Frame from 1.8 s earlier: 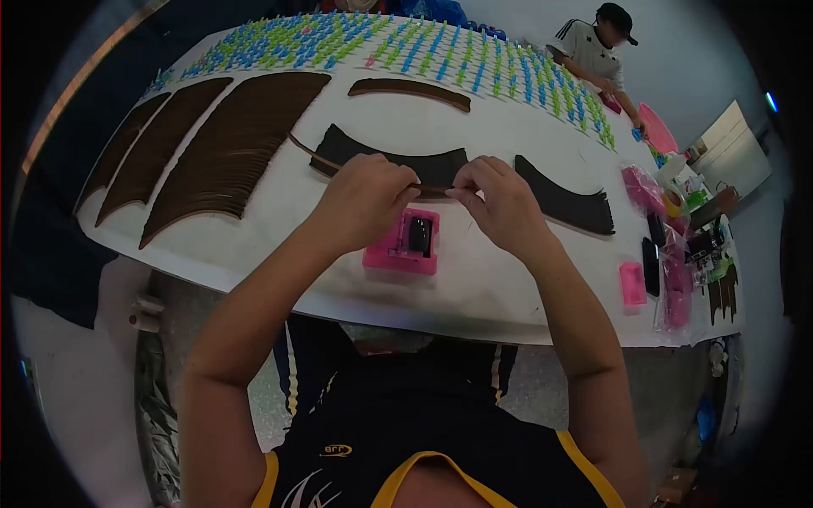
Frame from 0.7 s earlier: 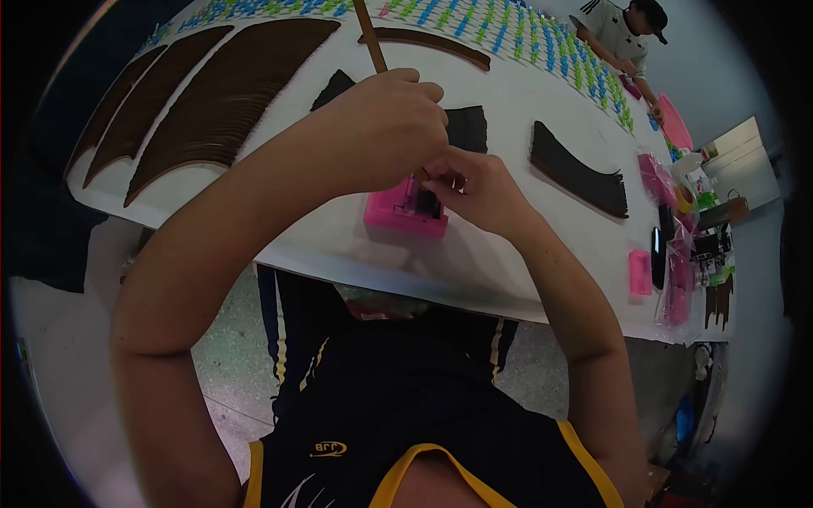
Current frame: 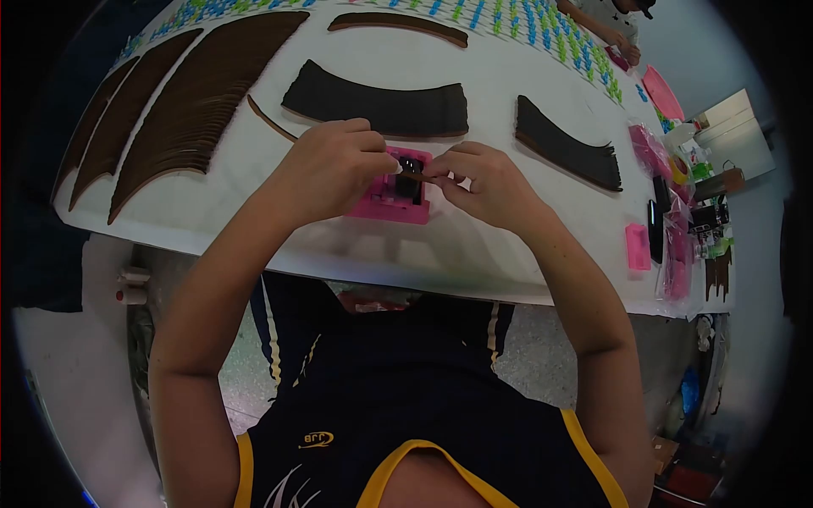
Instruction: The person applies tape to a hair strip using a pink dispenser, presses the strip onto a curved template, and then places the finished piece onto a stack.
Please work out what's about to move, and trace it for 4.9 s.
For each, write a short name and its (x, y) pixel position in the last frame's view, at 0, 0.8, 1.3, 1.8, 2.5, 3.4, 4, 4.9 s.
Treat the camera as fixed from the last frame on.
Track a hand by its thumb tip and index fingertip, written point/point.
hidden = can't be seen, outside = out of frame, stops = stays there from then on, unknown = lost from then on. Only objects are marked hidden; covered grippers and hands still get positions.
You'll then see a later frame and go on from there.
thin brown leather strip: (318, 150) (349, 165) (481, 185) (486, 184) (535, 143) (472, 137) (459, 72) (426, 23)
left hand: (367, 174)/(386, 168) (369, 175)/(392, 170) (376, 172)/(398, 168) (376, 172)/(398, 169) (416, 170)/(431, 162) (343, 118)/(356, 105) (315, 106)/(329, 93) (354, 44)/(360, 36)
right hand: (443, 183)/(431, 175) (470, 190)/(456, 183) (564, 213)/(558, 205) (569, 209)/(561, 201) (641, 141)/(635, 130) (596, 197)/(595, 197) (576, 143)/(586, 122) (499, 47)/(500, 45)

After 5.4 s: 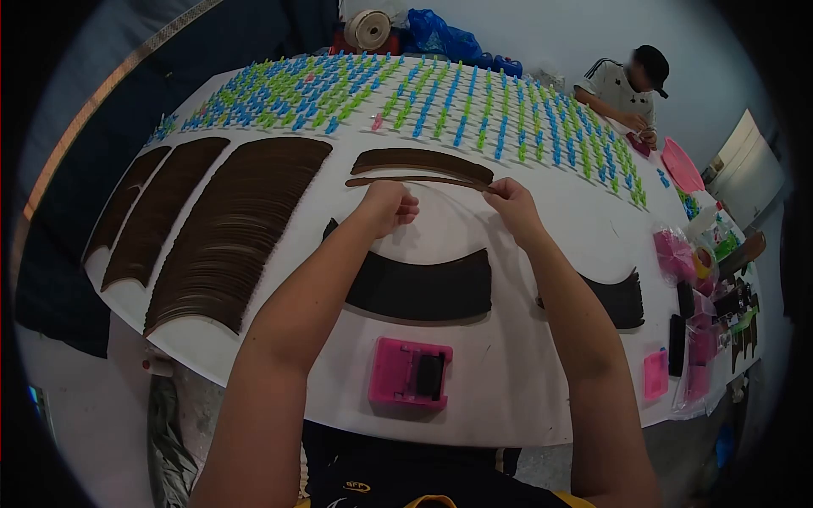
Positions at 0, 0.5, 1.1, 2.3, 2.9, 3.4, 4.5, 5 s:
thin brown leather strip: hidden hidden hidden hidden hidden (406, 320) (336, 315) (357, 271)
left hand: (405, 194)/(414, 196) (413, 211)/(407, 198) (419, 201)/(410, 186) (410, 197)/(391, 184) (410, 196)/(391, 182) (404, 210)/(390, 196) (401, 361)/(408, 355) (388, 362)/(398, 369)
right hand: (484, 192)/(485, 190) (478, 221)/(489, 203) (465, 217)/(482, 197) (465, 218)/(484, 196) (477, 228)/(489, 209) (475, 324)/(474, 319) (462, 368)/(466, 359) (427, 375)/(428, 364)

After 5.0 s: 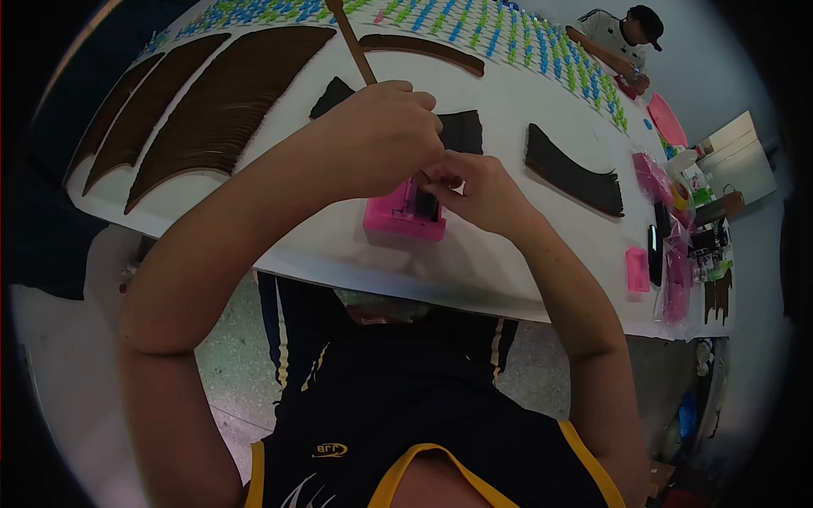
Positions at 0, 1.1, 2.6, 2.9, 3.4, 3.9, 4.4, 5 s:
thin brown leather strip: (371, 81) (352, 173) (506, 203) (540, 173) (527, 160) (493, 135) (478, 93) (430, 57)
left hand: (396, 154)/(404, 162) (395, 190)/(413, 186) (413, 189)/(428, 189) (438, 189)/(452, 184) (437, 166)/(445, 155) (356, 136)/(365, 125) (330, 100)/(343, 93) (394, 66)/(401, 64)
right hand: (428, 188)/(429, 176) (465, 201)/(447, 192) (584, 227)/(578, 218) (638, 172)/(631, 161) (628, 163)/(629, 156) (621, 192)/(603, 180) (567, 149)/(574, 134) (496, 74)/(498, 74)

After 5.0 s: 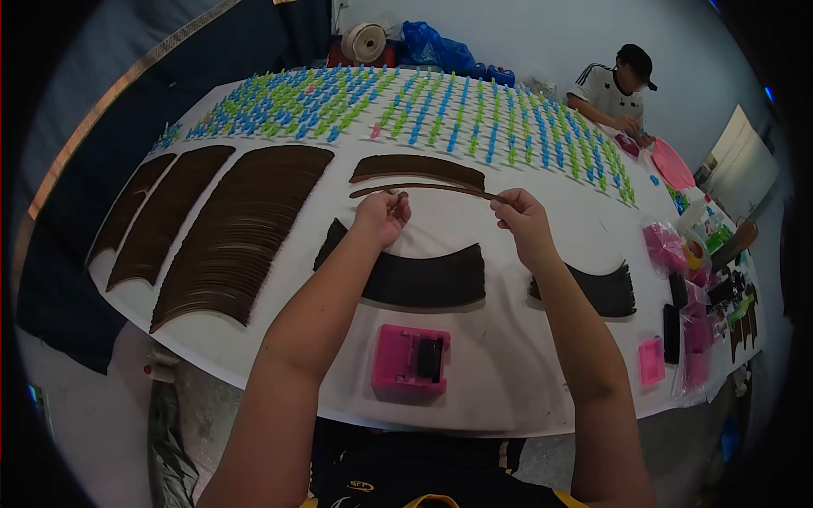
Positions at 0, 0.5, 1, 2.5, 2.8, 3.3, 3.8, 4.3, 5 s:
left hand: (392, 197)/(400, 193) (406, 213)/(404, 210) (412, 212)/(404, 197) (419, 204)/(411, 190) (411, 202)/(398, 191) (409, 199)/(389, 188) (408, 199)/(390, 189) (396, 237)/(387, 227) (375, 320)/(371, 312)
right hand: (494, 203)/(496, 200) (476, 206)/(482, 201) (461, 229)/(474, 208) (453, 220)/(471, 197) (453, 220)/(470, 197) (452, 220)/(471, 197) (464, 269)/(470, 250) (476, 308)/(477, 303) (475, 307)/(478, 303)

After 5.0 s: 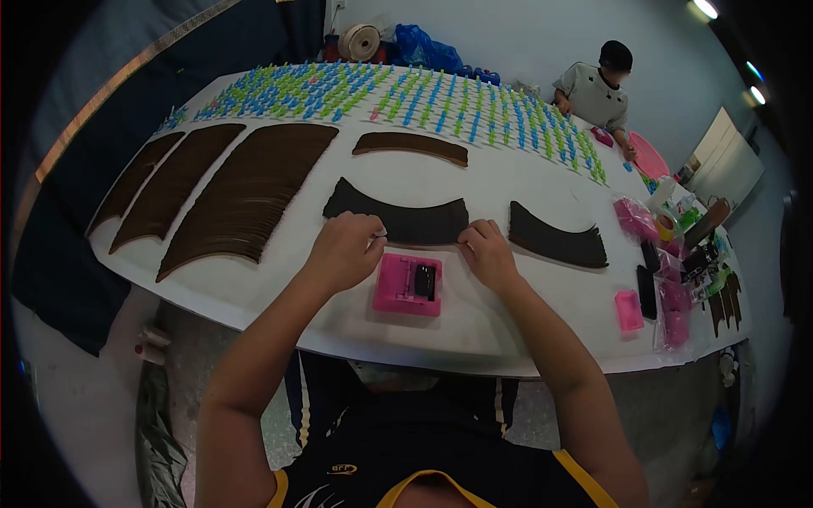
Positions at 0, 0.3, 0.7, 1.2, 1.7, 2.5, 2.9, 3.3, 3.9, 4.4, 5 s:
thin brown leather strip: (396, 245) (395, 238) (361, 208) (373, 184) (371, 183) (356, 263) (364, 268) (445, 279) (481, 282) (512, 248) (487, 238)
left hand: (379, 242)/(376, 236) (401, 239)/(402, 229) (394, 239)/(403, 233) (396, 246)/(402, 254) (393, 246)/(397, 255) (395, 276)/(409, 271) (394, 277)/(411, 272) (403, 277)/(415, 275) (404, 274)/(420, 272) (429, 272)/(440, 266) (405, 235)/(412, 226)
right hand: (462, 245)/(464, 241) (456, 237)/(461, 233) (443, 259)/(443, 248) (426, 274)/(422, 263) (424, 274)/(419, 263) (456, 281)/(441, 277) (460, 281)/(445, 277) (536, 292)/(528, 286) (553, 293)/(547, 288) (599, 225)/(593, 218) (581, 238)/(580, 233)

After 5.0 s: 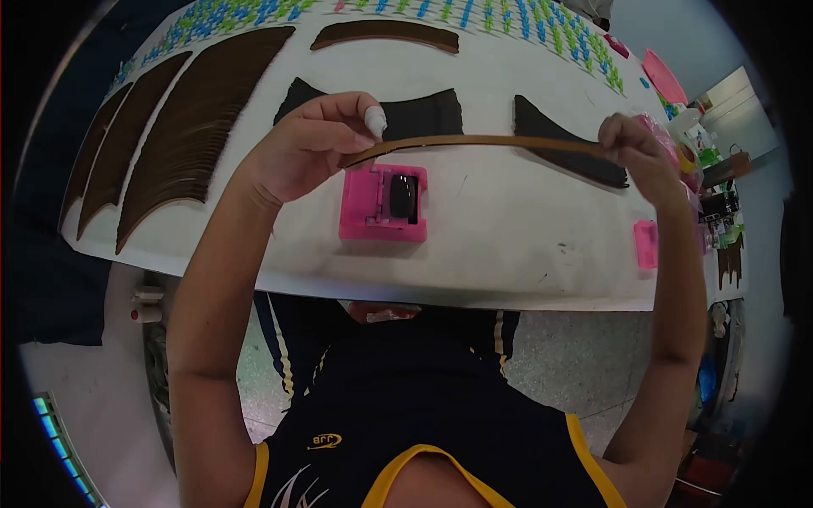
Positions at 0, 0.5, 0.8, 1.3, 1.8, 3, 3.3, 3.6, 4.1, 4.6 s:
thin brown leather strip: (489, 140) (449, 86) (436, 50) (395, 34) (383, 44) stops
left hand: (364, 140)/(375, 126) (312, 121)/(319, 109) (299, 87)/(306, 76) (354, 53)/(363, 47) (369, 75)/(370, 69) (384, 64)/(373, 50) (385, 64)/(373, 50) (385, 66)/(369, 54) (375, 60)/(351, 52) (374, 61)/(347, 53)
right hand: (612, 155)/(611, 147) (595, 156)/(585, 130) (542, 99)/(546, 84) (472, 45)/(473, 42) (449, 64)/(455, 59) (430, 75)/(446, 58) (429, 75)/(446, 57) (429, 75)/(446, 57) (429, 75)/(447, 58) (439, 92)/(447, 74)

